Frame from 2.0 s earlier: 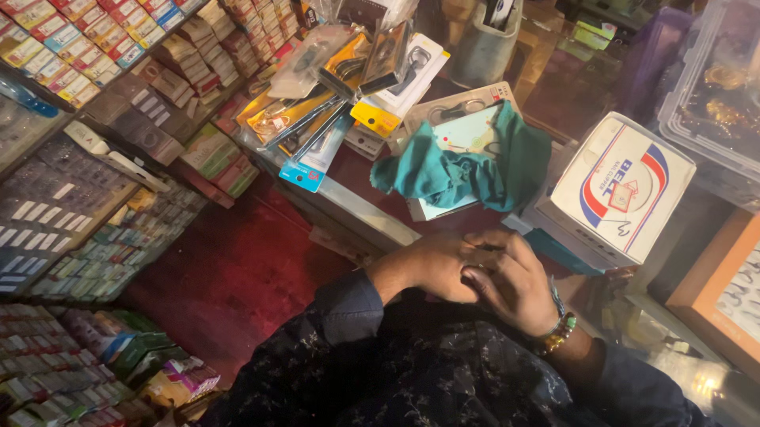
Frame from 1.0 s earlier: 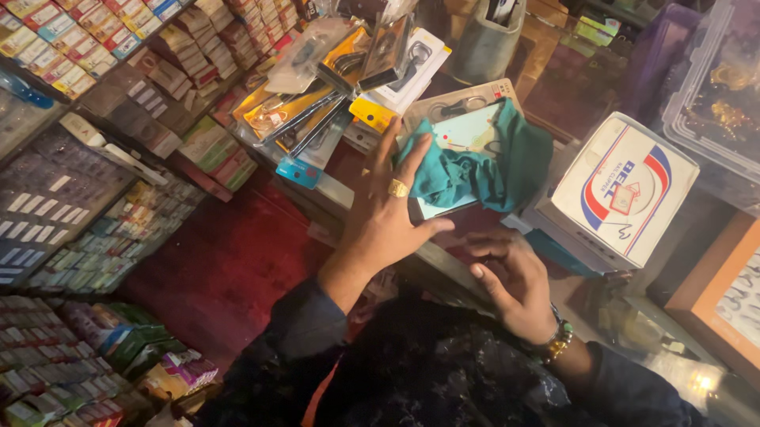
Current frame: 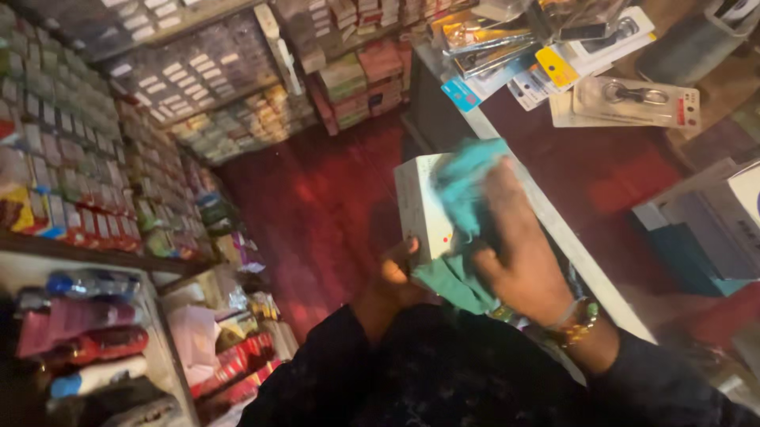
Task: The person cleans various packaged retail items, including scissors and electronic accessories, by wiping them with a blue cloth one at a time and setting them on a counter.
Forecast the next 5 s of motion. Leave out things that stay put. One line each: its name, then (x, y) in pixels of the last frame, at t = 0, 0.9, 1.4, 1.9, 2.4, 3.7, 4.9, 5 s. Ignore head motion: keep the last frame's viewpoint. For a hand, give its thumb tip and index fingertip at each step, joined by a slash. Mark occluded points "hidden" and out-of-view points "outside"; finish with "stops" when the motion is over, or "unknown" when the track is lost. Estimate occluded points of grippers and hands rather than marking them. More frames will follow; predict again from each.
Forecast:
teal cleaning cloth: (463, 225) (336, 287) (374, 263) (364, 213) (376, 203) (376, 198) (295, 228) (318, 222)
light blue scissors box: (433, 213) (319, 225) (328, 228) (335, 227) (323, 217) (350, 248) (305, 216) (305, 208)
left hand: (426, 249)/(448, 220) (292, 254)/(334, 244) (306, 252)/(332, 220) (300, 253)/(313, 229) (300, 233)/(317, 216) (339, 253)/(321, 196) (329, 233)/(294, 195) (246, 235)/(275, 193)
right hand: (485, 248)/(489, 178) (343, 232)/(354, 211) (369, 257)/(383, 199) (370, 254)/(358, 204) (378, 217)/(368, 185) (369, 228)/(345, 185) (285, 183)/(286, 174) (320, 161)/(318, 160)

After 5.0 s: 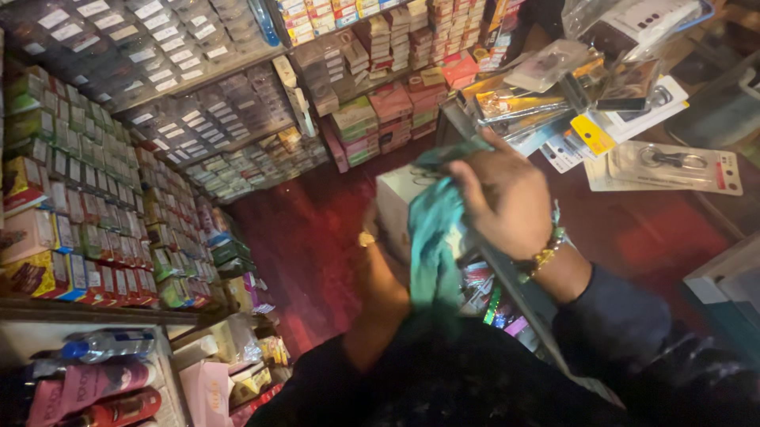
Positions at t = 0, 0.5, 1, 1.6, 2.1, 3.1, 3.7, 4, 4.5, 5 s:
teal cleaning cloth: (435, 231) (491, 189) (483, 184) (497, 209) (543, 215) (510, 217) (460, 178) (501, 189) (488, 249) (509, 287)
light blue scissors box: (410, 213) (446, 200) (462, 198) (434, 175) (471, 185) (462, 172) (471, 218) (478, 236) (449, 215) (483, 238)
left hand: (361, 225)/(385, 192) (461, 236)/(416, 192) (449, 230)/(440, 208) (400, 213)/(420, 206) (423, 215)/(455, 204) (458, 228)/(465, 233) (473, 257)/(430, 208) (434, 264)/(410, 168) (428, 210)/(427, 182) (462, 224)/(466, 187)
right hand: (455, 176)/(448, 174) (490, 201)/(504, 144) (451, 297)/(468, 219) (586, 184)/(582, 178) (536, 245)/(562, 212) (478, 242)/(486, 215) (476, 221)/(472, 172) (532, 219)/(513, 190) (496, 287)/(500, 233) (491, 276)/(504, 257)

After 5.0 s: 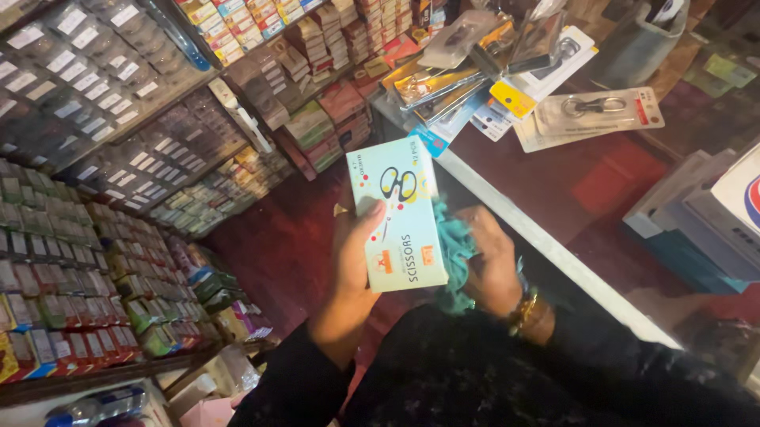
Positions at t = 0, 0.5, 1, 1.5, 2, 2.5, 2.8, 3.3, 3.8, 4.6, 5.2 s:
teal cleaning cloth: (455, 255) (475, 263) (533, 333) (664, 246) (685, 99) (524, 110) (519, 106) (524, 247) (501, 162) (450, 256) (502, 226)
light blue scissors box: (398, 213) (425, 214) (551, 211) (598, 200) stops
orange scissors pack with dark back: (537, 45) (537, 45) (537, 45) (541, 40) (584, 94) (543, 107) (512, 138) (496, 169) (484, 174) (437, 180) (446, 181)
left hand: (381, 205)/(382, 169) (399, 203)/(426, 181) (561, 214)/(559, 139) (604, 85)/(599, 29) (572, 95)/(558, 90) (493, 149)/(506, 137) (513, 168)/(505, 149) (450, 176)/(470, 151) (465, 193)/(464, 167) (409, 197)/(439, 173) (421, 194)/(452, 167)
right hand: (437, 249)/(443, 227) (480, 234)/(477, 219) (535, 332)/(524, 329) (724, 225)/(684, 203) (680, 120)/(678, 81) (515, 175)/(522, 121) (559, 89)/(549, 45) (550, 221)/(538, 209) (502, 219)/(521, 156) (500, 289)/(471, 258) (541, 227)/(519, 194)

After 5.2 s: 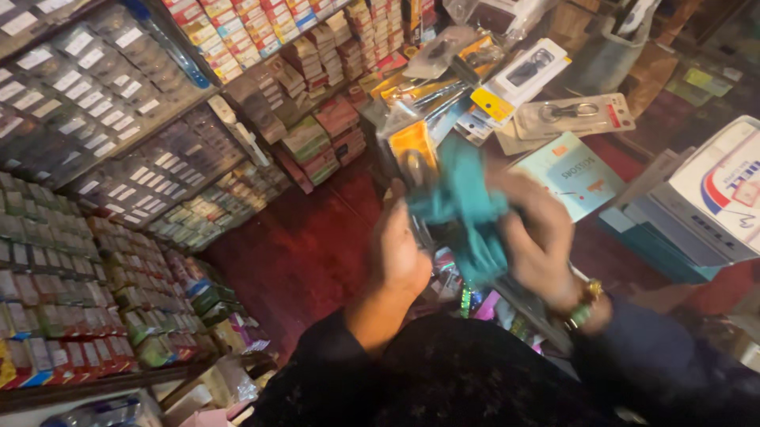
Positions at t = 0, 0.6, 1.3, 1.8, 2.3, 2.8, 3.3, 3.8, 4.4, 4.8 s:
teal cleaning cloth: (465, 211) (416, 138) (447, 258) (461, 298) (517, 236) (516, 313) (490, 309) (489, 202) (313, 265) (312, 195)
orange scissors pack with dark back: (418, 176) (424, 180) (423, 177) (397, 195) (435, 200) (562, 165) (565, 191) stops
white and yellow retail pack: (521, 79) (521, 79) (521, 79) (521, 79) (521, 79) (521, 79) (547, 72) (428, 144) (316, 214) (343, 200)
left hand: (394, 186)/(423, 163) (416, 197)/(438, 174) (386, 188)/(411, 154) (382, 190)/(405, 163) (420, 182)/(436, 176) (574, 152)/(546, 159) (543, 88)/(541, 69) (443, 174)/(421, 156) (314, 251)/(346, 230) (341, 244)/(362, 223)
right hand: (501, 210)/(478, 181) (437, 199)/(432, 148) (489, 278)/(448, 257) (492, 261)/(462, 265) (529, 216)/(510, 209) (527, 311)/(521, 307) (504, 305)/(489, 289) (495, 238)/(491, 208) (334, 280)/(320, 251) (342, 237)/(316, 195)

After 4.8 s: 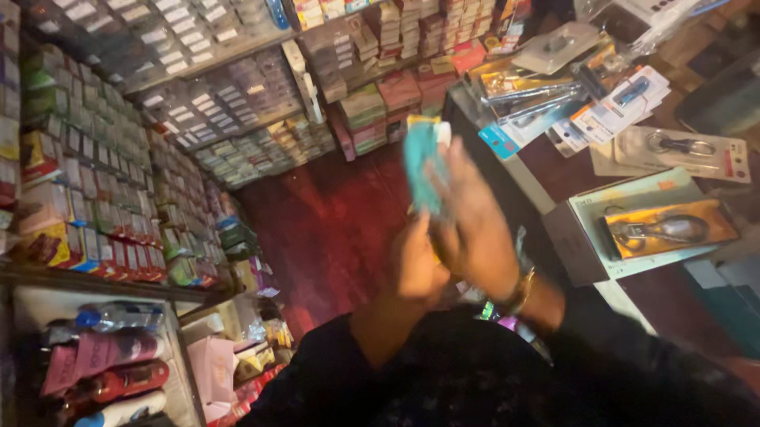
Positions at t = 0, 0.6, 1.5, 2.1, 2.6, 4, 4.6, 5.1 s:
teal cleaning cloth: (423, 166) (430, 226) (494, 164) (452, 140) (483, 135) (539, 227) (502, 143) (500, 139)
white and yellow retail pack: (432, 178) (427, 176) (471, 225) (457, 237) (456, 212) (455, 192) (471, 193) (461, 189)
left hand: (420, 222)/(441, 207) (410, 203)/(440, 183) (458, 226)/(475, 231) (437, 206)/(475, 200) (440, 190)/(467, 175) (434, 163)/(482, 159) (457, 161)/(495, 151) (474, 205)/(504, 185)
right hand: (439, 218)/(431, 168) (446, 253)/(424, 220) (515, 186)/(526, 146) (470, 200)/(475, 154) (492, 201)/(490, 160) (556, 250)/(547, 213) (511, 222)/(520, 173) (477, 221)/(493, 149)

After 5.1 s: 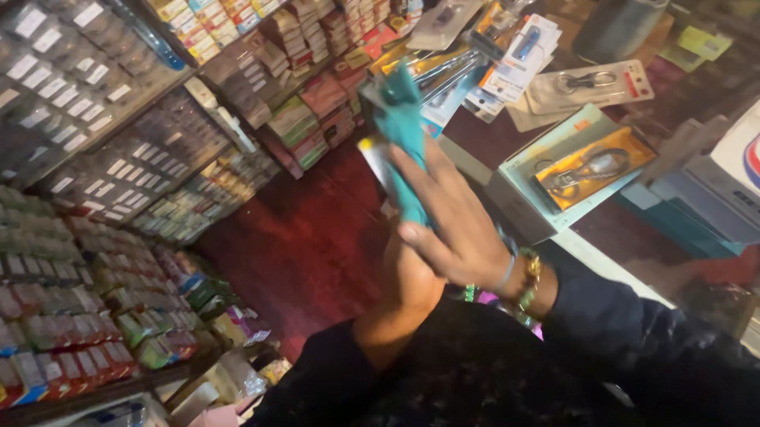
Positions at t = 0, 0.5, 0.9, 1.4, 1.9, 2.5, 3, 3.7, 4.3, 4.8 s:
teal cleaning cloth: (404, 142) (431, 141) (434, 213) (494, 224) (564, 144) (514, 234) (560, 318) (604, 306) (562, 241) (433, 96)
white and yellow retail pack: (392, 196) (408, 186) (406, 157) (477, 179) (510, 209) (483, 177) (649, 104) (598, 169) stops
scissors on white blister card with red label: (589, 87) (589, 87) (589, 87) (589, 87) (589, 87) (589, 87) (589, 87) (671, 73) outside (414, 154)
left hand: (406, 210)/(433, 179) (430, 237)/(437, 207) (418, 213)/(417, 181) (456, 214)/(449, 163) (496, 247)/(502, 212) (477, 208)/(488, 186) (667, 132)/(651, 84) (625, 80)/(626, 72) (607, 33)/(587, 10) (409, 165)/(441, 154)
right hand: (407, 229)/(403, 153) (426, 227)/(428, 139) (443, 292)/(440, 213) (527, 267)/(490, 191) (550, 251)/(550, 160) (513, 321)/(510, 218) (607, 315)/(581, 283) (635, 301)/(614, 290) (635, 235)/(602, 215) (435, 115)/(440, 65)

